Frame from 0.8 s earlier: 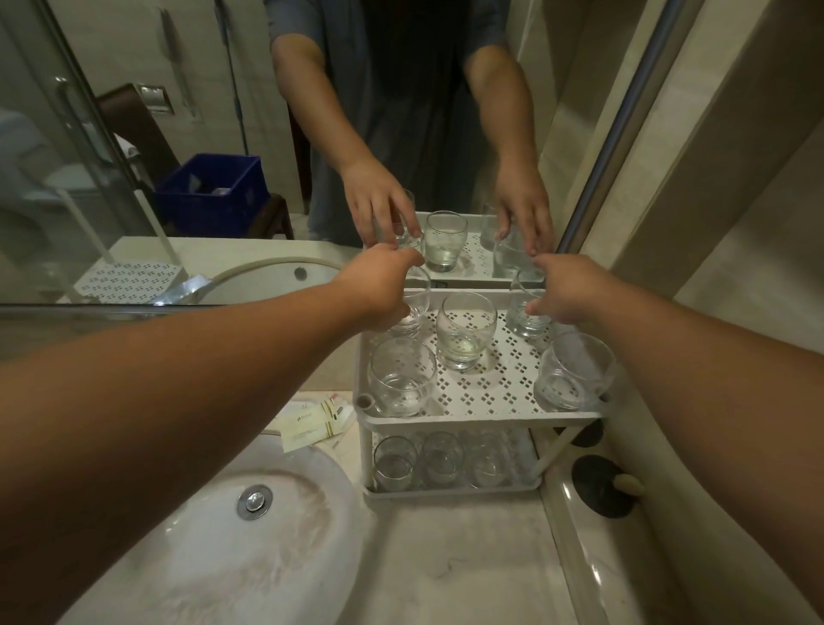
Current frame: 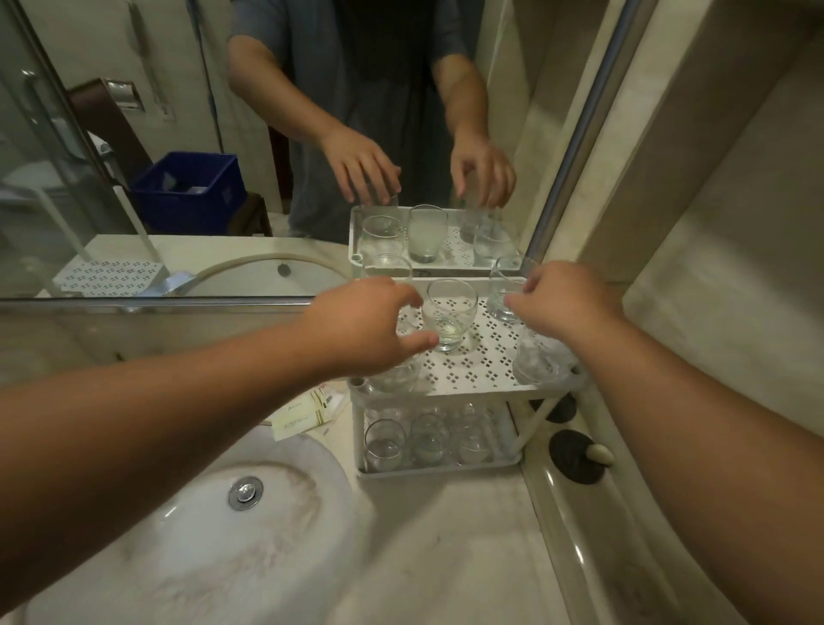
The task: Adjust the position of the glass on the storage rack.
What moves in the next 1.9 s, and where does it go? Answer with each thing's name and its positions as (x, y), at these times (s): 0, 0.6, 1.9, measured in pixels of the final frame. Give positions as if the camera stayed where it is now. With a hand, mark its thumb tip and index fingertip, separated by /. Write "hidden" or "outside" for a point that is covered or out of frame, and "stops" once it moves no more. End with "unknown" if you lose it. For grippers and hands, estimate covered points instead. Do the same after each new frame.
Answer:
clear drinking glass: (394, 369) (399, 353) (403, 353)
left hand: (440, 336)/(423, 295) (419, 374)/(422, 315) (419, 375)/(422, 315)
right hand: (507, 295)/(527, 303) (541, 361)/(516, 329) (492, 355)/(499, 293)

